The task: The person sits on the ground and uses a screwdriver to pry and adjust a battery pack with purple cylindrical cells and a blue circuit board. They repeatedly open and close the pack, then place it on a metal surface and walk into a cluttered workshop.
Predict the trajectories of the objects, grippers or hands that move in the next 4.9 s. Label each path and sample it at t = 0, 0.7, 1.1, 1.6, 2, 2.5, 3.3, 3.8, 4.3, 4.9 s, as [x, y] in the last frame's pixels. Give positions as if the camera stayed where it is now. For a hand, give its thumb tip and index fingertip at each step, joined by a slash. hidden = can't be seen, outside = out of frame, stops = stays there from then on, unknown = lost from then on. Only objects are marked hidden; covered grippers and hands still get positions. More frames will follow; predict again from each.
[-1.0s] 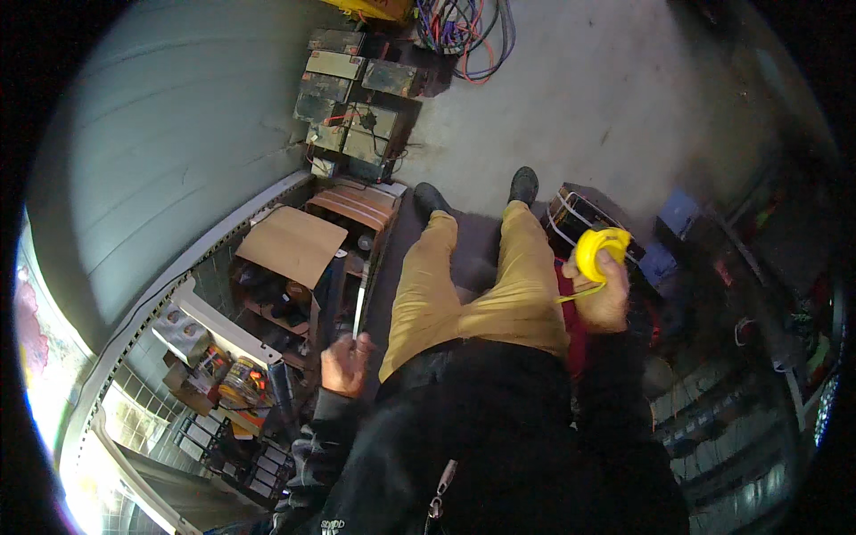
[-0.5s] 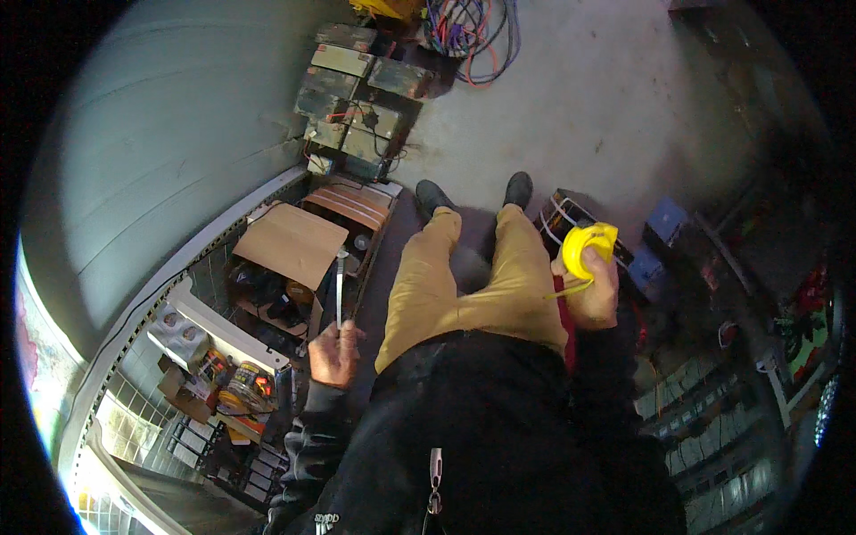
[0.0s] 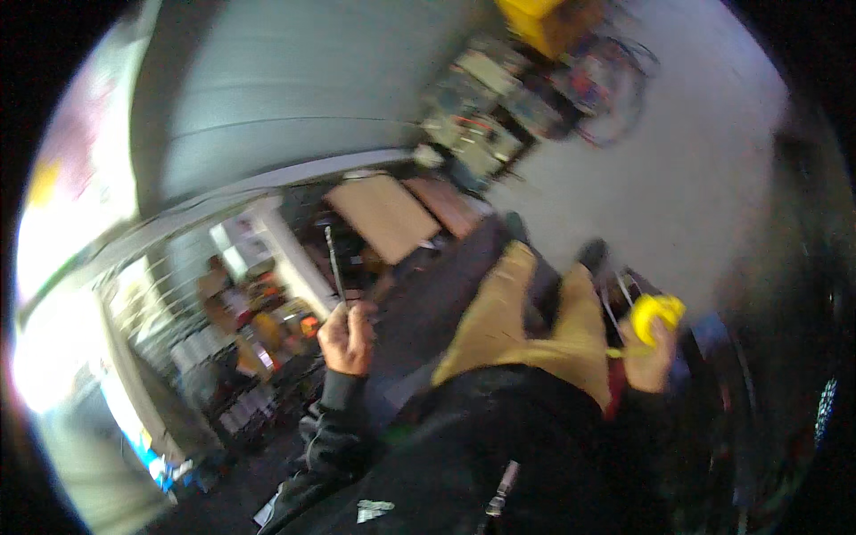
yellow tape measure: [655, 317] [650, 327] [646, 326] [649, 334] [652, 342] [663, 352] [686, 366] [697, 400] [766, 307] hidden
slim metal hand tool: [336, 272] [123, 247] [124, 234] [126, 230] [128, 229] [129, 227] [139, 235] [217, 228] [582, 126] hidden
left hand: [353, 302]/[371, 312] [145, 261]/[123, 255] [145, 255]/[129, 250] [146, 252]/[130, 248] [147, 252]/[129, 246] [147, 251]/[128, 244] [150, 255]/[135, 244] [232, 246]/[210, 223] [555, 149]/[553, 134] unknown
right hand: [657, 320]/[656, 302] [653, 331]/[651, 310] [648, 329]/[646, 306] [652, 337]/[650, 313] [657, 345]/[653, 324] [666, 356]/[663, 335] [686, 371]/[689, 347] [697, 401]/[702, 381] [770, 309]/[761, 292] unknown

